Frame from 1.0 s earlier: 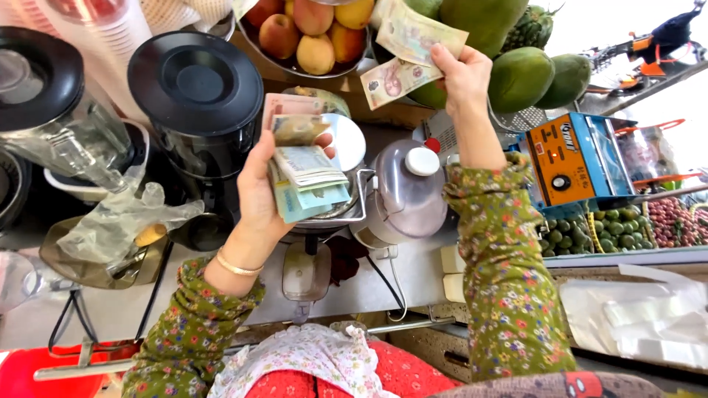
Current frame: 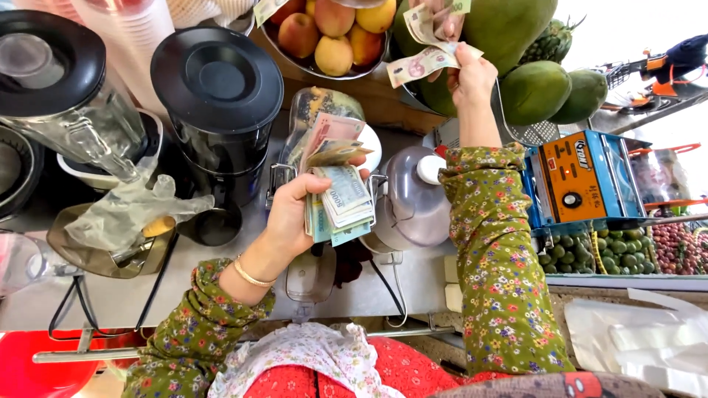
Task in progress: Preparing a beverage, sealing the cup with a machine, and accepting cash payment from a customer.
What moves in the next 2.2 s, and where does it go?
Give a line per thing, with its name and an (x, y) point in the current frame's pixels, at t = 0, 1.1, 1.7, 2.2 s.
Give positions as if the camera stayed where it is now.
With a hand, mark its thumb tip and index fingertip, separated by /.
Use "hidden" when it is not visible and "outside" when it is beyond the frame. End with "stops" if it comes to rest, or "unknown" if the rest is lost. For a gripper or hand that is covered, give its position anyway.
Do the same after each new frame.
stack of mixed banknotes: (340, 188) (354, 199) (346, 188) (320, 167)
blue banknote: hidden (375, 136) (433, 43) (426, 39)
left hand: (324, 182)/(355, 155) (336, 166)/(369, 163) (312, 139)/(351, 137) (288, 149)/(321, 125)
right hand: (462, 43)/(457, 52) (376, 152)/(381, 153) (464, 42)/(462, 46) (451, 40)/(448, 42)

